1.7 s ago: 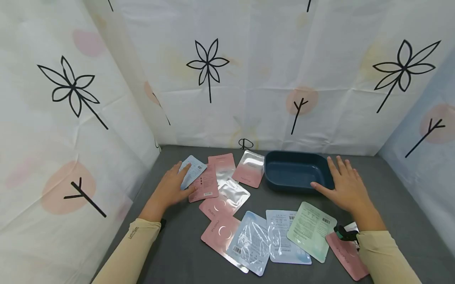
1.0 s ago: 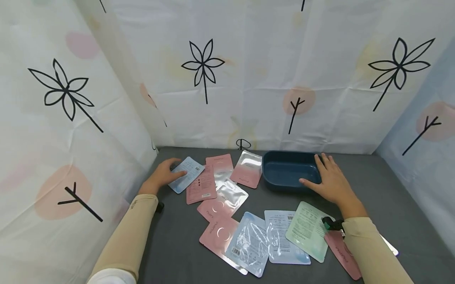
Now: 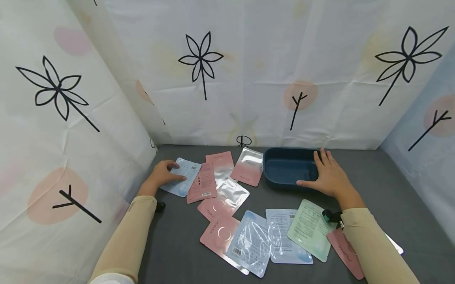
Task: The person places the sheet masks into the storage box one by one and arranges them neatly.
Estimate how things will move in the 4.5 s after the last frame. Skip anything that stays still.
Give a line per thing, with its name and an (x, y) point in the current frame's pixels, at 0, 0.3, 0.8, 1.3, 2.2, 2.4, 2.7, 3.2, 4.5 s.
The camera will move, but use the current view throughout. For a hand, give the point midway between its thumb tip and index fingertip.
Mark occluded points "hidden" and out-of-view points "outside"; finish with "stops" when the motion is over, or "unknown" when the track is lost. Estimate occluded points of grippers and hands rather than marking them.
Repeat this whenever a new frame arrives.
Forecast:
light blue sheet mask packet: (181, 177) (181, 178) (182, 182) (201, 180) (235, 170) (241, 169) (248, 167) (254, 165) (265, 165)
left hand: (180, 173) (178, 175) (180, 175) (194, 173) (226, 165) (232, 164) (240, 162) (245, 161) (252, 166)

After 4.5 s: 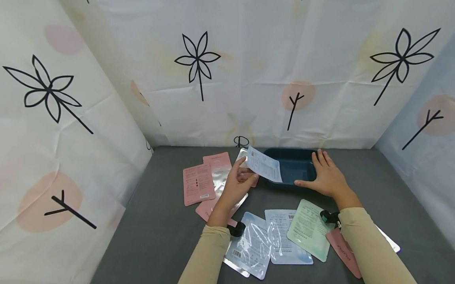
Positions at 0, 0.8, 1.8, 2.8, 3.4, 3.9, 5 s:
light blue sheet mask packet: (264, 165) (270, 166) (283, 171) stops
left hand: (251, 167) (259, 173) (255, 177) (185, 168) (184, 174) (186, 173) (193, 182)

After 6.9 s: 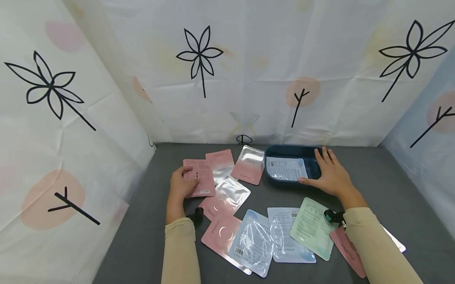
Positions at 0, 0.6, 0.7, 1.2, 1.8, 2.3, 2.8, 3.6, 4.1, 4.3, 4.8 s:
pink sheet mask packet with printed text: (199, 177) (206, 173) (208, 173) (216, 169) (223, 170) (229, 167) (239, 164) (260, 164) (273, 166) stops
left hand: (193, 174) (199, 168) (201, 167) (208, 164) (214, 164) (222, 163) (231, 160) (256, 168) (269, 176) (271, 179) (278, 183)

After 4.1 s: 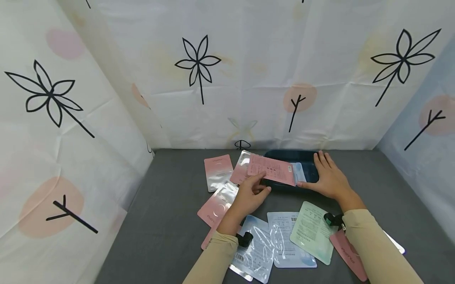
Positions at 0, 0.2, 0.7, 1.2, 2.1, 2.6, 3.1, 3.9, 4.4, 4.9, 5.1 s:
pink sheet mask packet with printed text: (272, 170) (272, 170) (275, 169) (281, 169) (288, 173) stops
left hand: (268, 180) (269, 182) (276, 187) (274, 186) (269, 186) (242, 177) (215, 186) (220, 191) (224, 194) (224, 196) (223, 192)

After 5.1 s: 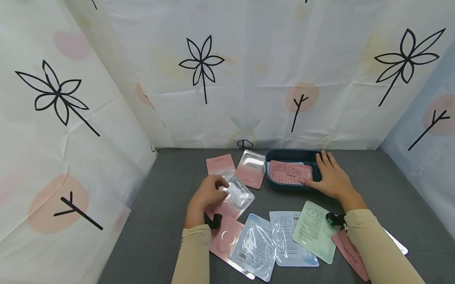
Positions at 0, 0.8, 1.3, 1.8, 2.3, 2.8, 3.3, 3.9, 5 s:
pink and silver sheet mask packet: (230, 199) (224, 188) (225, 185) (226, 189) (230, 188) (237, 180) (247, 173) (255, 172) (273, 169)
left hand: (226, 191) (221, 177) (221, 173) (220, 176) (222, 176) (228, 171) (237, 166) (243, 166) (266, 177)

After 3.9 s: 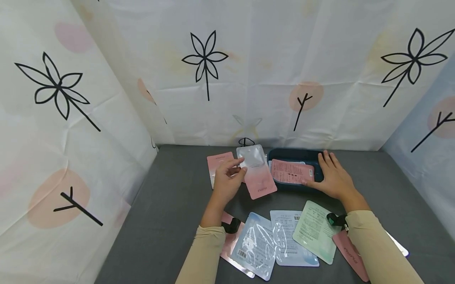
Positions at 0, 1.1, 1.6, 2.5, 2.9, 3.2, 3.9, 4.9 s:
pink and silver sheet mask packet: (257, 171) (275, 168) (297, 172) stops
pink and silver sheet mask packet: (216, 166) (216, 166) (216, 166) (216, 166) (216, 166) (216, 166) (238, 174) (237, 173)
left hand: (245, 165) (268, 176) (272, 187) (222, 166) (211, 167) (212, 171) (215, 165) (219, 168)

